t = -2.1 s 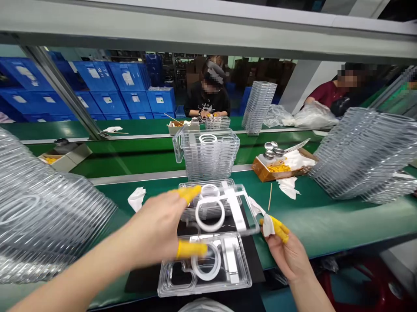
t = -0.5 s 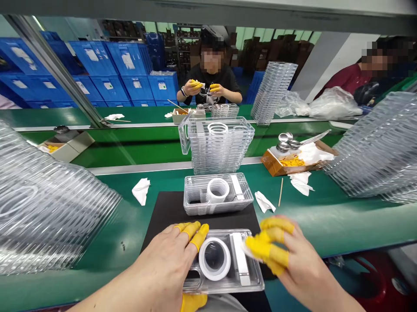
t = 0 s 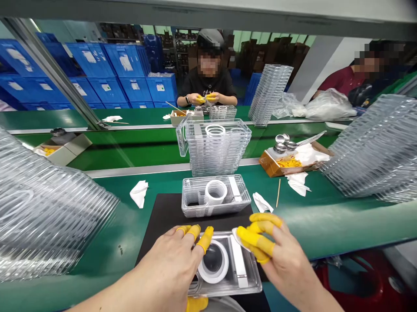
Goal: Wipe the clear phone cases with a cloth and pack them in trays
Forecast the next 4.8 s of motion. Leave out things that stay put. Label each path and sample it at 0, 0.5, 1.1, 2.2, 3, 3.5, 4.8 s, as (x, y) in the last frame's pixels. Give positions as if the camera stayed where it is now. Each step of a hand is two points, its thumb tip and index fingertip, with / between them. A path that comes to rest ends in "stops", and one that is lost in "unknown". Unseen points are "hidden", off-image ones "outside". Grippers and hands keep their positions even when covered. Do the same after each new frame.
white wiping cloth: (238, 237) (281, 213) (274, 215) (283, 245) (281, 219) (247, 305) (252, 211)
clear phone case with white ring: (216, 188) (216, 188) (215, 263) hidden hidden hidden hidden
clear phone case with white ring: hidden hidden hidden (216, 191) (213, 263) (209, 263) hidden
left hand: (201, 301)/(204, 249) (222, 258)/(217, 199) (206, 310)/(212, 241) (200, 307)/(206, 240) outside/(214, 239) outside/(211, 245) (215, 203)/(205, 173)
right hand: (253, 253)/(241, 248) (294, 212)/(284, 206) (283, 217)/(277, 210) (285, 250)/(282, 243) (284, 221)/(284, 212) (257, 304)/(248, 299) (258, 211)/(258, 204)

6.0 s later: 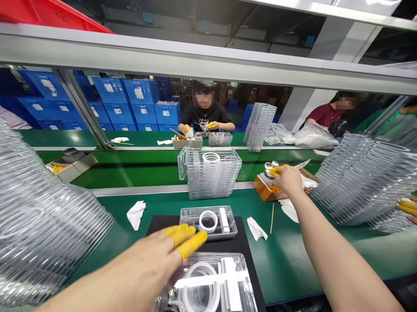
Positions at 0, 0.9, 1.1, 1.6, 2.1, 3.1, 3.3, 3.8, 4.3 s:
white wiping cloth: hidden (219, 213) (228, 230) (222, 231) (226, 239) (255, 226) (222, 211) (243, 209) (229, 241)
clear phone case with white ring: (208, 219) (208, 219) (207, 219) (203, 207) (205, 208) (203, 255) (202, 273) stops
clear phone case with white ring: hidden hidden hidden hidden hidden (207, 223) (207, 223) (204, 210) (206, 213)
left hand: outside/(205, 238) (209, 245)/(211, 209) (210, 243)/(210, 205) (206, 227)/(203, 198) (209, 228)/(204, 197) unknown
right hand: (271, 169)/(276, 170) (226, 217)/(220, 217) (241, 228)/(233, 224) (227, 229)/(219, 228) (235, 234)/(228, 233) (255, 221)/(252, 217) (225, 208)/(222, 206) (244, 209)/(237, 208) (231, 244)/(231, 245)

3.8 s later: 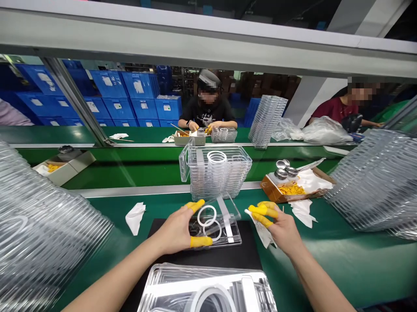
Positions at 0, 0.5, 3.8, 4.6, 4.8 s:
white wiping cloth: (253, 217) (237, 256) (289, 249) stops
stack of clear phone cases: (207, 293) (207, 293) (216, 295) (219, 284) (229, 263)
left hand: (211, 241)/(205, 202) (210, 246)/(206, 205) outside/(161, 280) outside/(172, 255) (178, 250)/(197, 226)
right hand: (253, 215)/(245, 213) (239, 255)/(239, 255) unknown

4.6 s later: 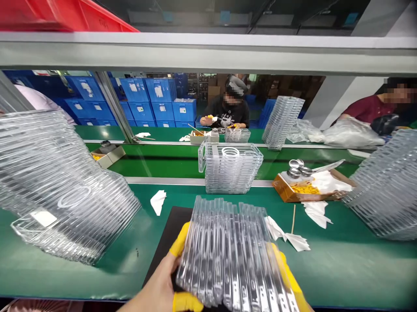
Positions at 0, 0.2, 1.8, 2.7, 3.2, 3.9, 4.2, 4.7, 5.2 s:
white wiping cloth: (158, 202) (158, 202) (158, 202) (158, 202) (158, 202) (158, 202) (158, 202) (161, 198) (192, 297)
stack of clear phone cases: (229, 255) (238, 241) (233, 196) (226, 202) stops
clear phone case with white ring: hidden hidden (181, 187) (174, 266) (237, 289) (238, 268) (237, 264) stops
left hand: (199, 308)/(190, 229) (197, 221)/(211, 209) (180, 206)/(177, 200) outside (195, 293)/(211, 289) outside/(195, 295) (174, 273)/(179, 256) (165, 201)/(161, 196) (181, 268)/(182, 272)

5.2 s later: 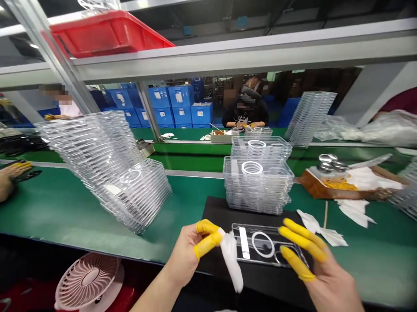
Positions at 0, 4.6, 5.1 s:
white wiping cloth: (231, 257) hidden (249, 279)

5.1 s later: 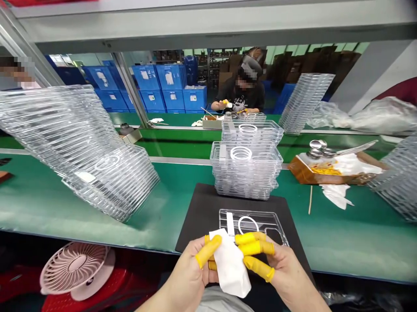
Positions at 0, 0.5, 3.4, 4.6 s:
white wiping cloth: (230, 263) (322, 246) (284, 242) (295, 240)
clear phone case with white ring: (250, 227) (249, 227) (243, 237) (243, 236)
left hand: (223, 238)/(231, 245) (234, 252)/(230, 210) (229, 272)/(233, 269) (223, 255)/(222, 214)
right hand: (242, 259)/(238, 251) (324, 257)/(318, 246) (288, 249)/(286, 248) (301, 238)/(302, 227)

